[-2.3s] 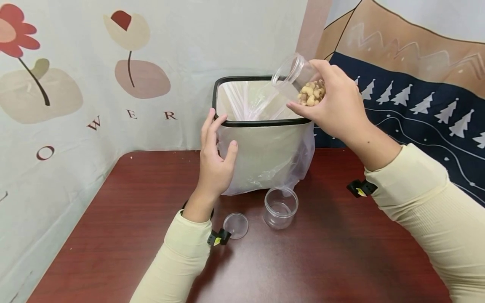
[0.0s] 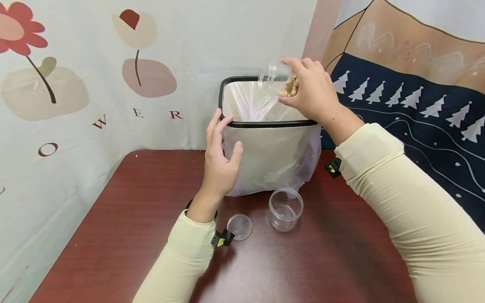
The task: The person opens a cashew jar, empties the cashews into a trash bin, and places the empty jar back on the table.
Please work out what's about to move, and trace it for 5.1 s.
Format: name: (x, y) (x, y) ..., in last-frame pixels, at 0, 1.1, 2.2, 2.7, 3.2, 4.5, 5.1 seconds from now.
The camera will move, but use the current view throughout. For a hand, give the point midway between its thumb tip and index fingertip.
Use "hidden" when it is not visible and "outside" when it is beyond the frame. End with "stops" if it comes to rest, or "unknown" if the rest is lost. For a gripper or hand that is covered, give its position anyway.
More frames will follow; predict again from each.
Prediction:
cashews: (290, 88) (290, 88) (288, 90) (287, 89) (285, 91) stops

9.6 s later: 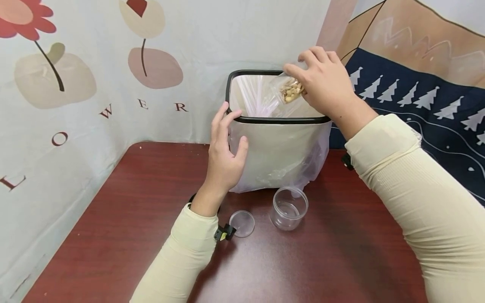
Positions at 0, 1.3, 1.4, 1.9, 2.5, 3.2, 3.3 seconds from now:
cashews: (292, 92) (284, 98) (284, 98) (284, 99) (285, 100) hidden hidden
right hand: (290, 76) (290, 76) (290, 75) (289, 75) (287, 74) (292, 66) (293, 67)

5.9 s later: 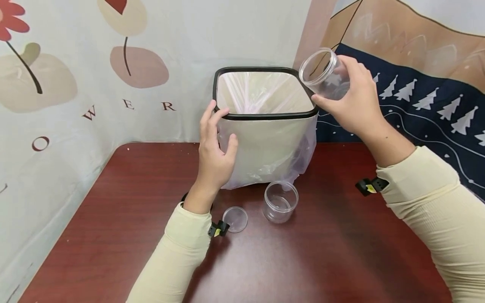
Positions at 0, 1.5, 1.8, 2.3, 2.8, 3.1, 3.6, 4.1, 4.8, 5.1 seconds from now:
tall clear plastic jar: (326, 76) (339, 100) (337, 105) (337, 119) (339, 135) (337, 143) (332, 155) (327, 168) (319, 179) (318, 182)
right hand: (318, 78) (325, 103) (324, 108) (323, 118) (323, 134) (321, 142) (316, 153) (312, 166) (306, 177) (305, 179)

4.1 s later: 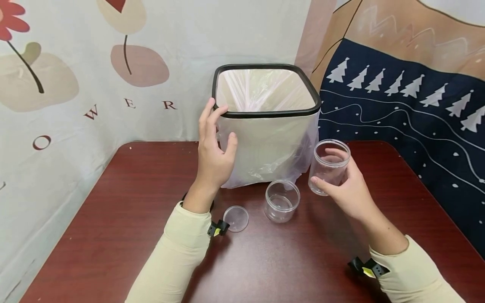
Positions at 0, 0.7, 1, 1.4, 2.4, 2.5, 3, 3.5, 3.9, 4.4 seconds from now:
tall clear plastic jar: (329, 167) (321, 178) (320, 182) (317, 186) (315, 191) stops
right hand: (313, 165) (308, 176) (307, 179) (304, 184) (303, 191) (302, 191) (302, 193) (303, 194) (302, 195) (301, 198)

